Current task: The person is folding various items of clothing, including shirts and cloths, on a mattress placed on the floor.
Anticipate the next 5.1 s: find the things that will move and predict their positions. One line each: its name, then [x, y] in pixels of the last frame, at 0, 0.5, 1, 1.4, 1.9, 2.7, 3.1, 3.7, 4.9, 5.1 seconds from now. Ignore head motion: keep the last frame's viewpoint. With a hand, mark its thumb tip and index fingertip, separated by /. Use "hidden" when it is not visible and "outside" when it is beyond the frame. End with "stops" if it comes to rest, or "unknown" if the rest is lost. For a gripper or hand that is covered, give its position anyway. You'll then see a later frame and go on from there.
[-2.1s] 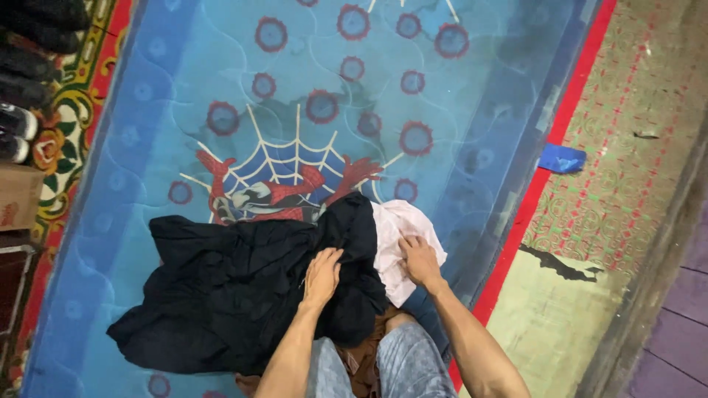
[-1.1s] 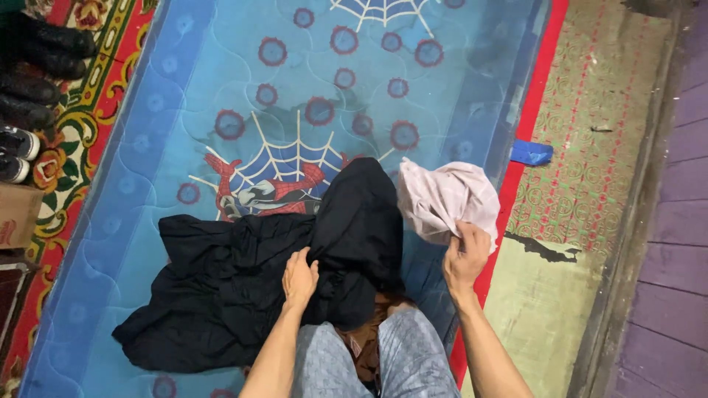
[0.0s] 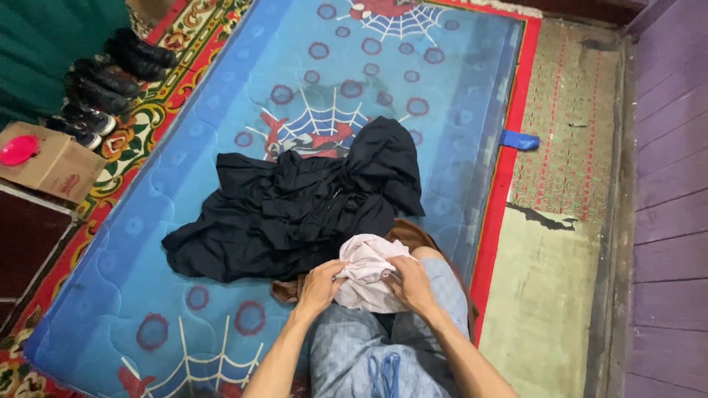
pale pink checked cloth: [370, 273] [366, 283] [295, 284] [113, 301] outside hidden hidden hidden hidden hidden
left hand: [350, 276]/[355, 265] [342, 277]/[342, 266] [182, 310]/[183, 277] unknown
right hand: [382, 280]/[384, 260] [388, 272]/[384, 253] [294, 247]/[279, 220] outside unknown

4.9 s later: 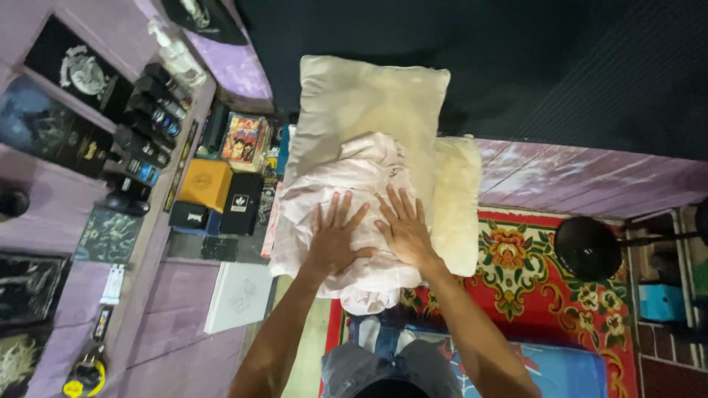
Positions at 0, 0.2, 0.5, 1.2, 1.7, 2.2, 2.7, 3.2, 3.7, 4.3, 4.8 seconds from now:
left hand: [379, 254]/[369, 205] [392, 243]/[378, 191] [462, 249]/[464, 199] outside outside outside outside outside outside outside outside
right hand: [374, 222]/[377, 199] [401, 221]/[406, 189] [481, 253]/[503, 227] outside outside outside outside outside outside outside outside

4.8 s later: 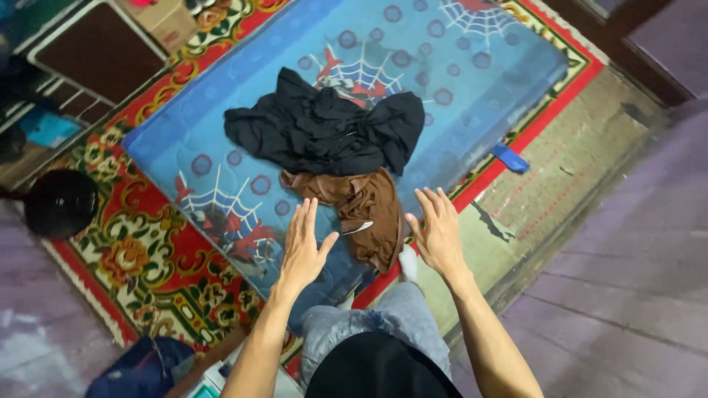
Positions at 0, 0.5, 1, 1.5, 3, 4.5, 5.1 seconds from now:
brown garment: [360, 208] [360, 208] [360, 208] [360, 208] [350, 205] [213, 312] [212, 280]
left hand: [337, 234]/[315, 199] [372, 212]/[337, 188] [353, 208]/[320, 192] [359, 199]/[334, 192] [344, 235]/[336, 224] [162, 366]/[152, 356] [169, 306]/[164, 296]
right hand: [406, 217]/[416, 192] [410, 178]/[410, 148] [392, 171]/[388, 145] [365, 187]/[358, 168] [356, 214]/[364, 209] [185, 341]/[196, 329] [212, 288]/[214, 278]

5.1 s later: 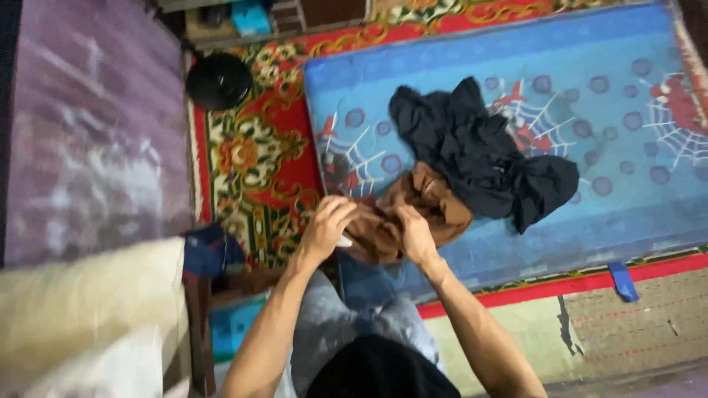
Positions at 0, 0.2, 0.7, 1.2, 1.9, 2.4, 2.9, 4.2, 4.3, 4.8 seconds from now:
brown garment: [398, 218] [396, 192] [351, 108] [319, 66] [318, 22] outside outside outside outside [315, 49]
left hand: [355, 216]/[357, 206] [355, 179]/[356, 169] [307, 72]/[311, 65] [266, 9]/[269, 3] outside outside outside outside outside outside
right hand: [385, 224]/[391, 217] [397, 193]/[403, 185] [349, 115]/[352, 107] [316, 89]/[318, 76] [353, 49]/[354, 40] outside outside outside outside outside

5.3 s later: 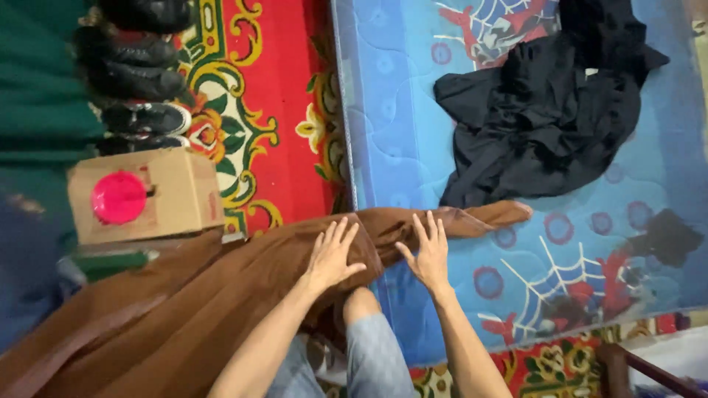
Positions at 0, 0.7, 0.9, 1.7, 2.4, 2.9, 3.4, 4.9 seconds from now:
brown garment: [238, 304] [193, 308] [129, 344] outside outside [105, 397] [105, 397] hidden
left hand: [364, 269]/[355, 226] [341, 250]/[342, 239] [297, 276]/[302, 258] unknown
right hand: [396, 243]/[414, 215] [392, 239]/[398, 235] [363, 252]/[372, 245] unknown

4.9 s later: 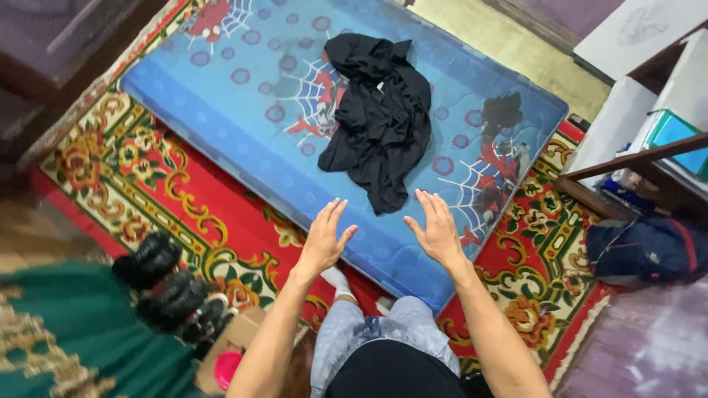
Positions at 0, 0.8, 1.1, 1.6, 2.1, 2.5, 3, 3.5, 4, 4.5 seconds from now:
left hand: [358, 228]/[348, 201] [309, 173]/[307, 150] [310, 151]/[308, 130] [364, 128]/[362, 116] [376, 138]/[376, 127] [373, 137]/[374, 127] [359, 149]/[362, 142] [353, 155]/[355, 147] [370, 162]/[364, 158] [354, 185]/[352, 185]
right hand: [403, 218]/[416, 190] [363, 167]/[379, 148] [365, 147]/[380, 130] [395, 135]/[404, 124] [394, 146]/[406, 138] [393, 146]/[403, 137] [392, 155]/[393, 151] [400, 152]/[401, 146] [366, 186]/[369, 191] [384, 165]/[386, 162]

